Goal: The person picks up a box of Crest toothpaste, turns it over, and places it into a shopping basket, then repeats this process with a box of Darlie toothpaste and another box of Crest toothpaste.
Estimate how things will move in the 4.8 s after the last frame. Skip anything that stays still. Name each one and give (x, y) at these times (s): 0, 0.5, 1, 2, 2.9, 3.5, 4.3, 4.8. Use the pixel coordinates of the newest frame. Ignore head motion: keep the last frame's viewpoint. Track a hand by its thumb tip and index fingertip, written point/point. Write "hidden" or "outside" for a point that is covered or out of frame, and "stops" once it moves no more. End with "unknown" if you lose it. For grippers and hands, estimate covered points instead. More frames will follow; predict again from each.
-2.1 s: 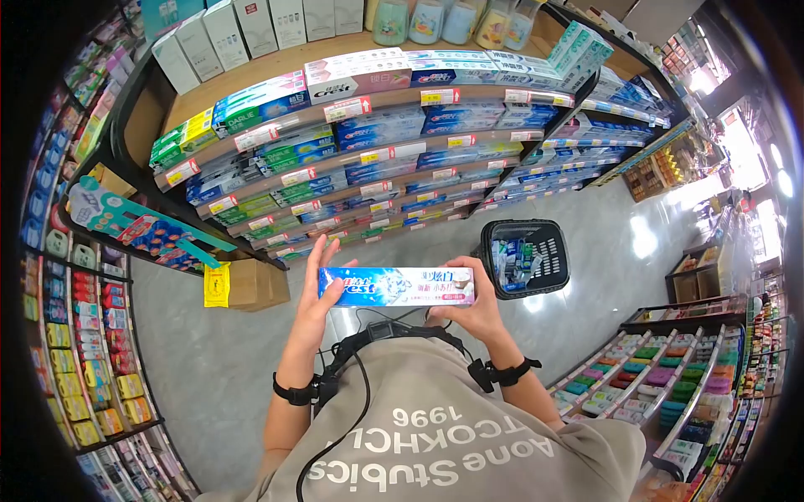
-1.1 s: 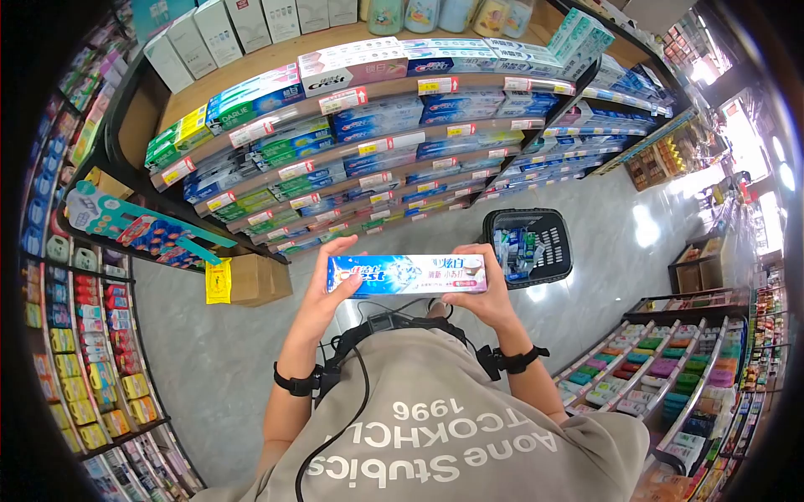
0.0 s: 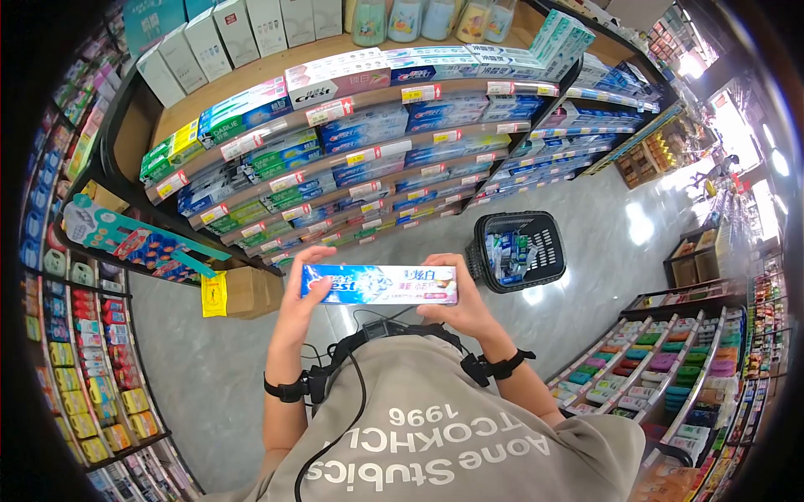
blue, white and pink Crest toothpaste box: (379, 285) (368, 280) (383, 281) (371, 280) (361, 275) (362, 281) (344, 294) (341, 295)
left hand: (331, 280)/(326, 250) (316, 281)/(310, 242) (348, 287)/(332, 246) (334, 281)/(325, 278) (326, 298)/(300, 244) (310, 314)/(278, 239) (297, 314)/(282, 287) (276, 304)/(259, 299)
right hand: (419, 310)/(430, 266) (419, 276)/(418, 259) (437, 266)/(425, 263) (423, 260)/(415, 250) (421, 263)/(408, 258) (411, 305)/(424, 227) (402, 306)/(399, 271) (423, 303)/(417, 294)

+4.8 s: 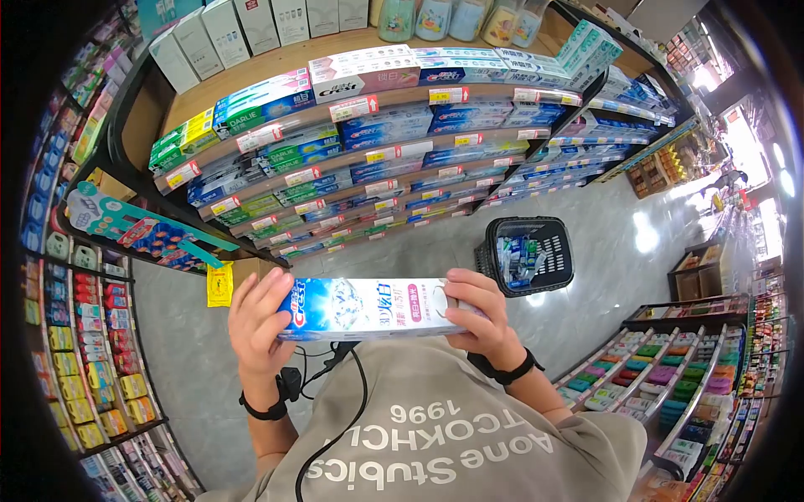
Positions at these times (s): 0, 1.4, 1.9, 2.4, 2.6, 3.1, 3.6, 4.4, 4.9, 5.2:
blue, white and pink Crest toothpaste box: (369, 307) (395, 313) (402, 323) (393, 289) (394, 279) (387, 321) (377, 303) (445, 286) (519, 283) (547, 291)
left hand: (298, 313)/(283, 310) (349, 335)/(345, 305) (407, 342)/(410, 306) (373, 314)/(360, 266) (339, 304)/(323, 266) (366, 321)/(370, 294) (333, 323)/(333, 293) (398, 291)/(389, 259) (483, 294)/(465, 257) (520, 300)/(497, 254)
right hand: (448, 315)/(448, 309) (432, 307)/(443, 275) (407, 314)/(403, 282) (425, 306)/(433, 269) (440, 298)/(456, 252) (386, 345)/(390, 287) (394, 327)/(397, 275) (494, 276)/(489, 258) (558, 274)/(555, 241) (572, 293)/(572, 251)

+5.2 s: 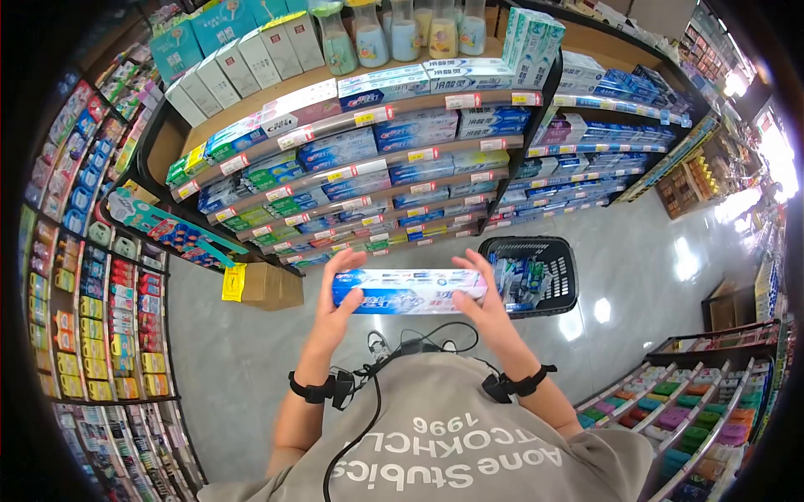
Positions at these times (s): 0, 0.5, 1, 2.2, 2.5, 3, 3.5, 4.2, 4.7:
blue, white and pink Crest toothpaste box: (410, 291) (422, 305) (409, 321) (441, 324) (431, 326) (433, 309) (396, 259) (366, 221) (359, 203)
left hand: (360, 292)/(349, 249) (373, 313)/(360, 282) (371, 330)/(355, 309) (410, 344)/(394, 318) (400, 346)/(382, 321) (401, 319)/(389, 299) (370, 266)/(361, 251) (346, 233)/(331, 220) (346, 210)/(327, 200)
right hand: (452, 299)/(466, 253) (464, 309)/(468, 257) (449, 316)/(442, 282) (478, 319)/(470, 292) (470, 324)/(461, 294) (469, 310)/(466, 280) (424, 264)/(433, 243) (390, 223)/(405, 207) (385, 214)/(399, 199)

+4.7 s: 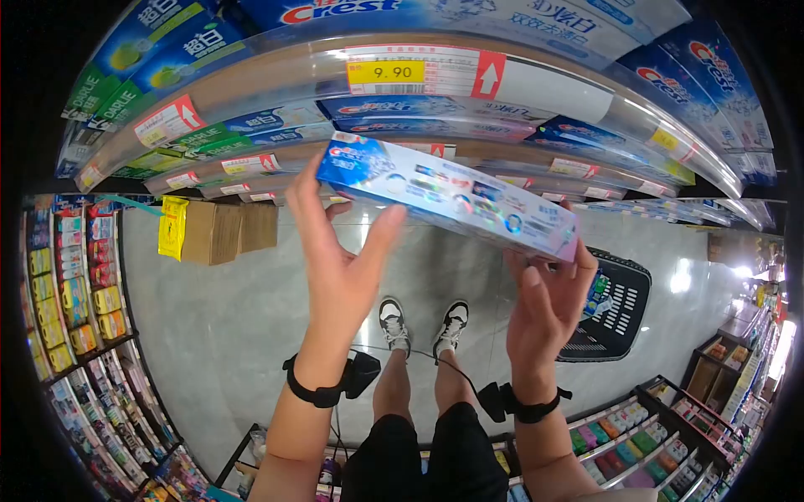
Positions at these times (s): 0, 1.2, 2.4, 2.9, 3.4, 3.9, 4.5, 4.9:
blue, white and pink Crest toothpaste box: (450, 197) (455, 130) (441, 124) (440, 122) (448, 111) (452, 110) (464, 104) (452, 103)
left hand: (396, 209)/(330, 152) (387, 192)/(305, 133) (393, 163)/(322, 112) (419, 153)/(336, 98) (405, 153)/(332, 104) (463, 191)/(433, 119) (418, 129)/(403, 80) (417, 114)/(387, 77)
right hand: (529, 272)/(575, 229) (517, 190)/(574, 140) (518, 161)/(569, 115) (502, 153)/(564, 112) (495, 160)/(568, 123) (482, 176)/(535, 129) (513, 151)/(520, 91) (490, 132)/(497, 79)

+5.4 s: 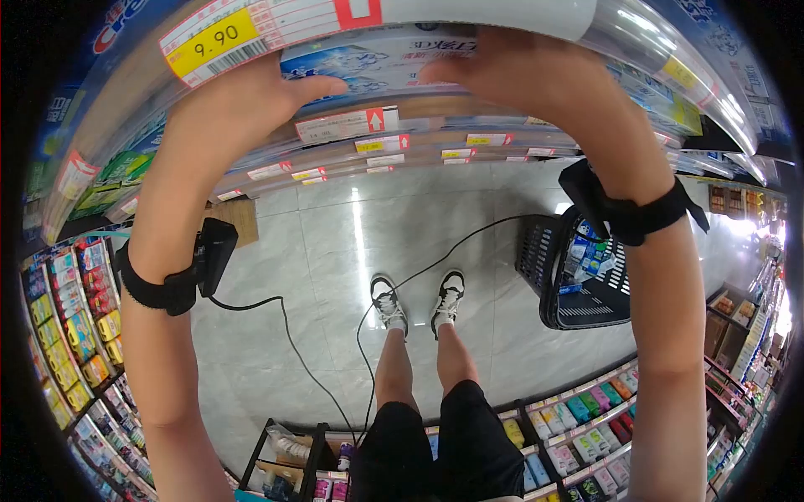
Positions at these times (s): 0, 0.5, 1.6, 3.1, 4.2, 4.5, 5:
blue, white and pink Crest toothpaste box: (371, 54) (394, 58) hidden hidden hidden hidden hidden
blue and white Crest toothpaste box: hidden hidden (575, 266) (495, 501) hidden hidden hidden
left hand: (341, 91)/(287, 47) (328, 231)/(317, 163) (566, 240)/(548, 220) outside unknown
right hand: (444, 64)/(445, 9) (588, 238)/(610, 189) (566, 289)/(561, 290) outside/(505, 495) unknown

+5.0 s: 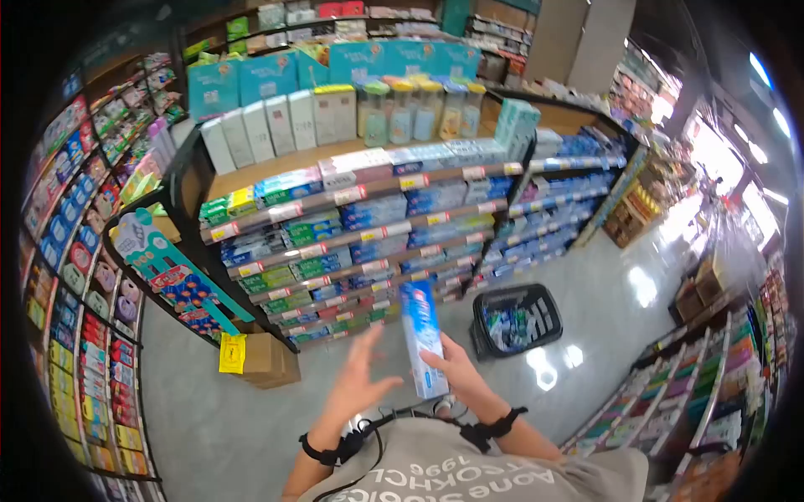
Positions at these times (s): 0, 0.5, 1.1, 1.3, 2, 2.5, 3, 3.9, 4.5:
blue and white Crest toothpaste box: (423, 339) (417, 396) (415, 378) (410, 384) (386, 399) (409, 394) (407, 397) (433, 383) (414, 380)
left hand: (399, 387)/(381, 331) (387, 402)/(383, 370) (392, 388)/(381, 363) (384, 395)/(376, 369) (374, 418)/(352, 387) (396, 411)/(379, 380) (396, 410)/(377, 380) (412, 379)/(409, 355) (387, 362)/(388, 361)
right hand: (418, 362)/(415, 336) (433, 418)/(417, 375) (448, 396)/(445, 366) (445, 398)/(440, 373) (419, 410)/(413, 383) (434, 412)/(434, 386) (433, 419)/(435, 394) (461, 402)/(467, 377) (447, 435)/(445, 403)

